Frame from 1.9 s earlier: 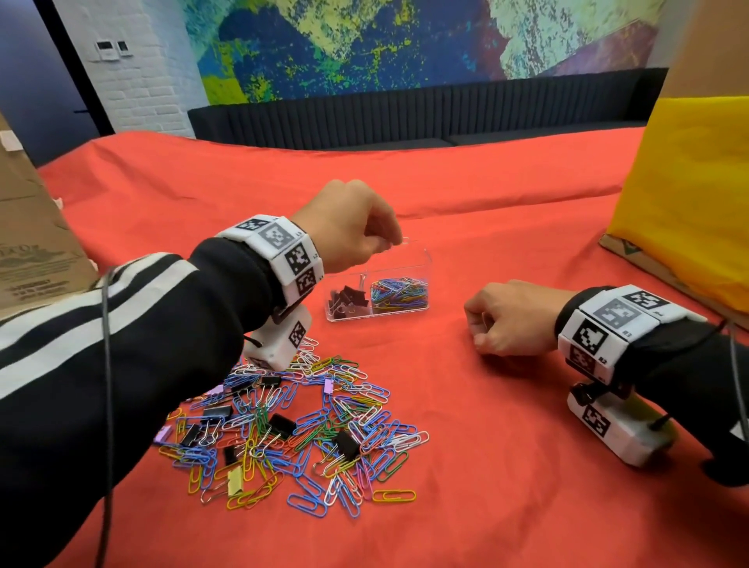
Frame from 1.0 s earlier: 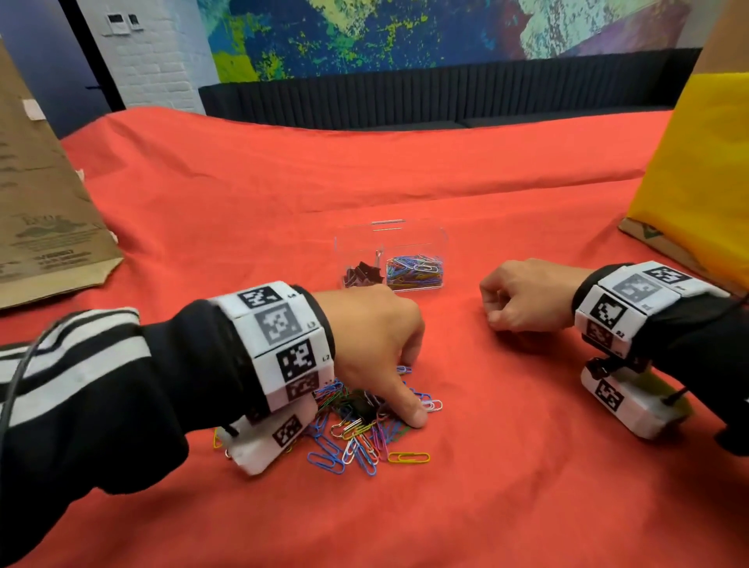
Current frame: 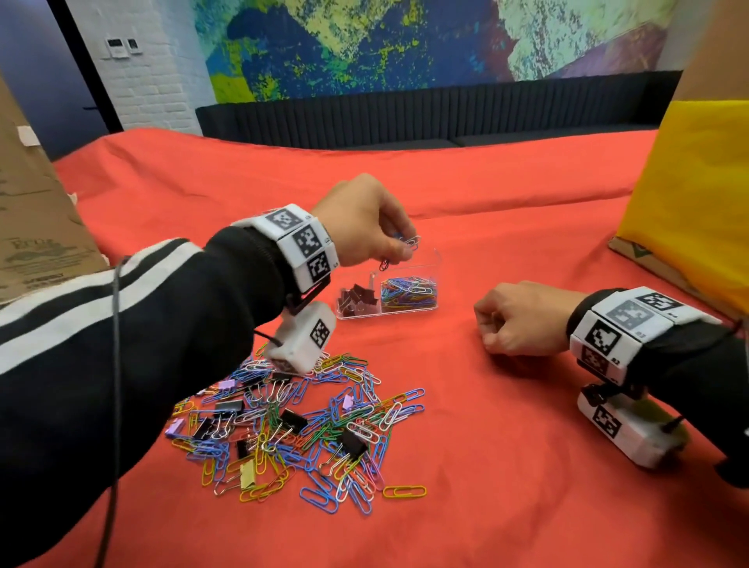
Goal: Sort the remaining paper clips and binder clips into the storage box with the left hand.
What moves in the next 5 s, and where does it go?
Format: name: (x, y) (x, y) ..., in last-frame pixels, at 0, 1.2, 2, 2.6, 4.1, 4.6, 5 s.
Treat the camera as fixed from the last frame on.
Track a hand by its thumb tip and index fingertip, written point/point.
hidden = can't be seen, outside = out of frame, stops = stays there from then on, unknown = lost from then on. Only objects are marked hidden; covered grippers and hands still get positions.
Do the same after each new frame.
large black binder clip: (352, 443) (362, 443) (365, 297) (362, 293) (361, 279) hidden hidden
small pink binder clip: (348, 402) (348, 402) (348, 402) (348, 402) (343, 394) (338, 318) (351, 273)
left hand: (410, 257)/(412, 242) (360, 477)/(386, 420) (363, 300)/(375, 290) (365, 258)/(364, 251) (353, 408)/(352, 389) (340, 312)/(350, 307) (354, 264)/(362, 264)
right hand: (487, 339)/(493, 343) (486, 340)/(495, 343) (488, 339)/(495, 343) (488, 340)/(493, 342) (487, 342)/(495, 344) (489, 343)/(492, 345) (457, 340)/(456, 343)

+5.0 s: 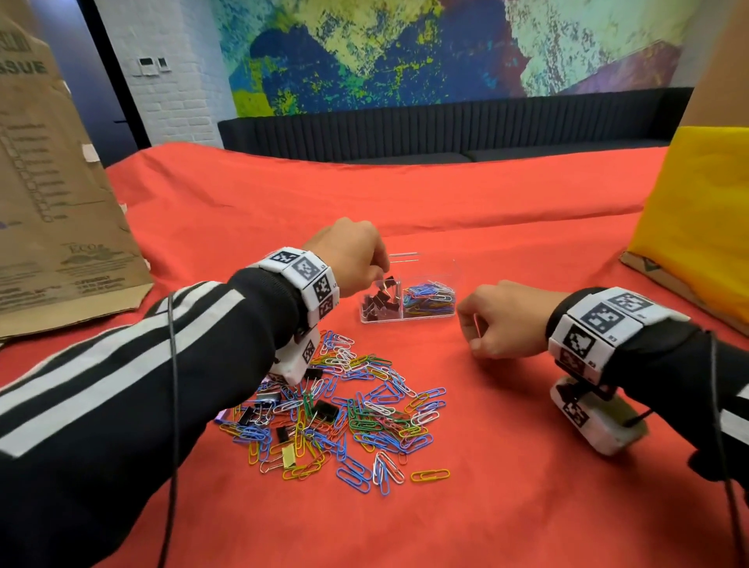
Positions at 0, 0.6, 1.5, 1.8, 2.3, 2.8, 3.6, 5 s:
bunch of blue paper clips: hidden (414, 406) (435, 243) (436, 260) hidden hidden hidden hidden
bunch of blue, white and pink paper clips: hidden hidden (434, 413) (434, 413) (434, 413) (447, 407) (426, 259) hidden
left hand: (380, 272)/(388, 271) (417, 429)/(428, 398) (433, 252)/(438, 246) (433, 268)/(438, 256) (460, 398)/(440, 363) (448, 406)/(445, 398) (430, 257)/(430, 256) (439, 522)/(458, 469)
right hand: (477, 344)/(476, 346) (457, 351)/(458, 355) stops

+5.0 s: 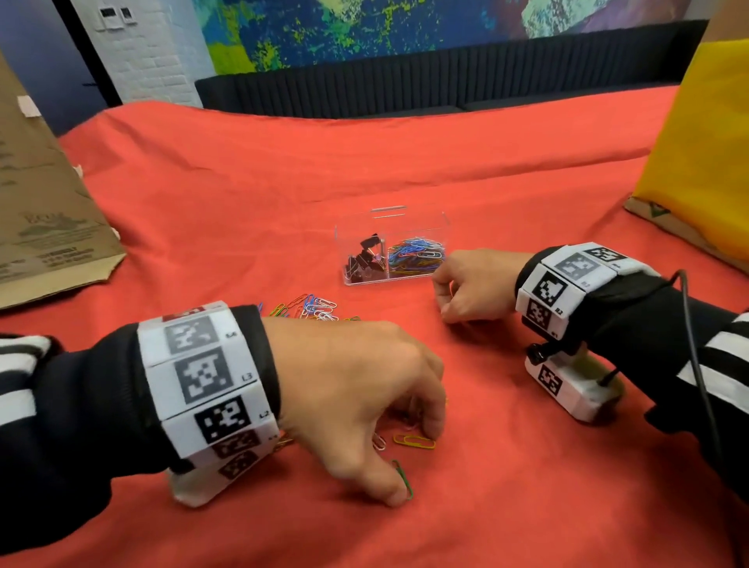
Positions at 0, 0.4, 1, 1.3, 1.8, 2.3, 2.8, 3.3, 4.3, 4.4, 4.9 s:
bunch of yellow and green paper clips: (414, 442) (423, 414) (415, 213) (417, 243) hidden hidden hidden hidden hidden hidden hidden
bunch of green and yellow paper clips: hidden hidden hidden hidden hidden (345, 324) (384, 268) (410, 221) hidden hidden hidden
bunch of mixed colored paper clips: hidden hidden hidden hidden hidden hidden hidden (395, 354) (385, 368) (392, 364) (414, 226)
left hand: (421, 490)/(443, 434) (430, 423)/(436, 419) (410, 209)/(421, 208) (411, 217)/(431, 211) (245, 276)/(253, 277) (210, 301)/(212, 300) (211, 298)/(203, 301) stops
right hand: (444, 310)/(446, 314) (443, 310)/(445, 312) (443, 311)/(447, 311) (443, 311)/(445, 312) (433, 317)/(433, 317) (358, 325)/(335, 320) (402, 271)/(389, 275) (418, 216)/(410, 214) (382, 379)/(346, 375) (388, 365)/(361, 373) (414, 239)/(400, 234)

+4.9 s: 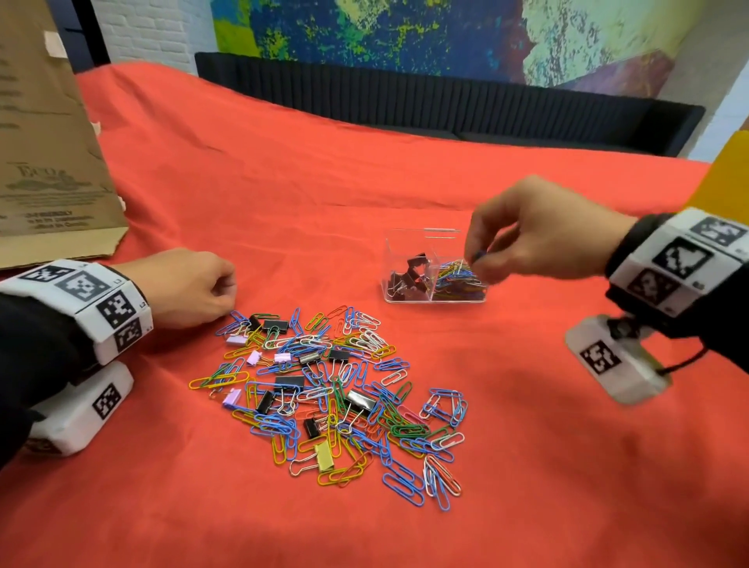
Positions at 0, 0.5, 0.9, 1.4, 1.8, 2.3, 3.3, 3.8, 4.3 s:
bunch of blue and white paper clips: (445, 405) (445, 405) (445, 405) (432, 386) (464, 253) (465, 270) hidden hidden hidden
small bunch of paper clips: hidden hidden hidden hidden hidden hidden (419, 355) (475, 240) hidden
right hand: (485, 272)/(476, 265) (476, 241)/(463, 232) (472, 420)/(375, 379) (440, 380)/(428, 386) (487, 247)/(475, 247) (468, 250)/(458, 251) (416, 344)/(406, 350) (478, 232)/(466, 232) (416, 278)/(408, 277)

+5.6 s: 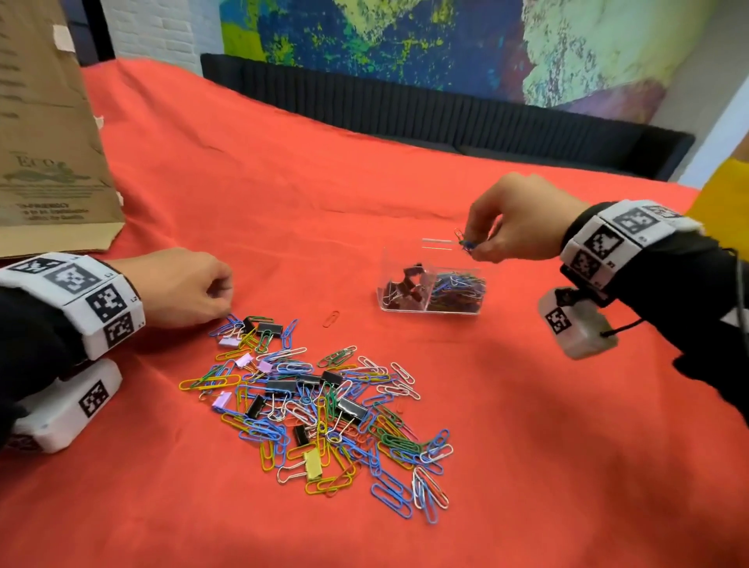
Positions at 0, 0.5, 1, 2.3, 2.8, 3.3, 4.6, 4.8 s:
bunch of green and white paper clips: (338, 356) (338, 356) (339, 354) (460, 280) hidden hidden hidden hidden
bunch of dark blue paper clips: hidden hidden hidden (288, 333) (288, 333) (287, 334) (355, 305) (386, 296)
black binder clip: (269, 329) (269, 329) (269, 329) (269, 329) (269, 329) hidden (311, 336) (310, 337)
left hand: (232, 297)/(218, 303) (232, 299)/(219, 304) (232, 299)/(221, 304) (232, 304)/(221, 307) (211, 289)/(228, 294) (261, 350)/(253, 337) (330, 341)/(311, 332) (320, 347)/(309, 332)
right hand: (477, 254)/(472, 248) (451, 266)/(436, 271) (382, 352)/(316, 342) (478, 243)/(459, 244) (289, 332)/(233, 320) (286, 347)/(276, 332) (360, 317)/(340, 319) (390, 307)/(367, 306)

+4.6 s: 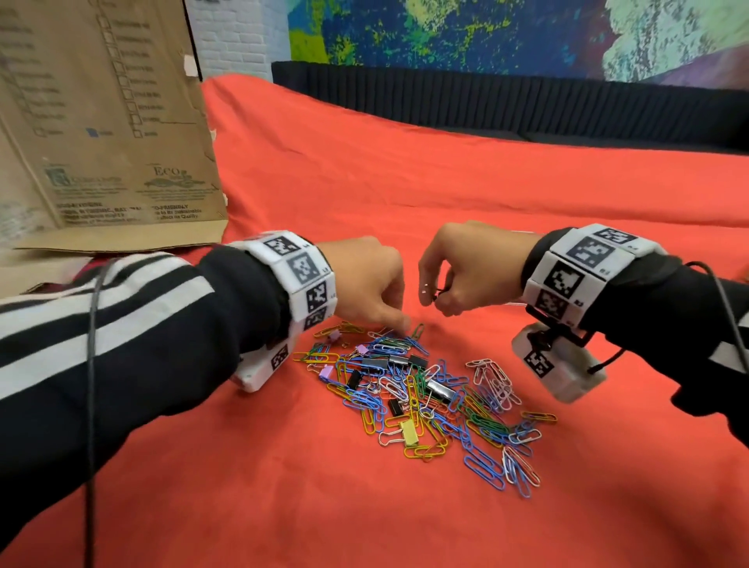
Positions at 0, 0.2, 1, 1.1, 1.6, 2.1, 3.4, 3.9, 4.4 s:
bunch of dark blue paper clips: (437, 292) (467, 283) hidden hidden hidden hidden hidden hidden hidden
black binder clip: (396, 319) (393, 320) (487, 229) (496, 261) hidden hidden hidden hidden hidden
small black binder clip: hidden hidden (306, 339) (306, 339) (306, 339) (312, 333) (459, 221) (483, 260) hidden
large glossy black binder clip: (441, 391) (441, 391) (441, 391) (441, 391) (441, 391) (434, 362) (484, 252) hidden hidden
left hand: (415, 324)/(395, 315) (404, 329)/(392, 316) (490, 238)/(490, 221) (499, 246)/(497, 236) (324, 344)/(336, 318) (314, 336)/(332, 316) (450, 227)/(452, 220) (485, 220)/(484, 219) (378, 387)/(374, 350)
right hand: (443, 302)/(423, 303) (472, 293)/(450, 292) (560, 247)/(541, 252) (563, 260)/(545, 265) (490, 345)/(473, 341) (436, 373)/(416, 363) (492, 240)/(487, 222) (560, 259)/(555, 261) (428, 367)/(396, 349)

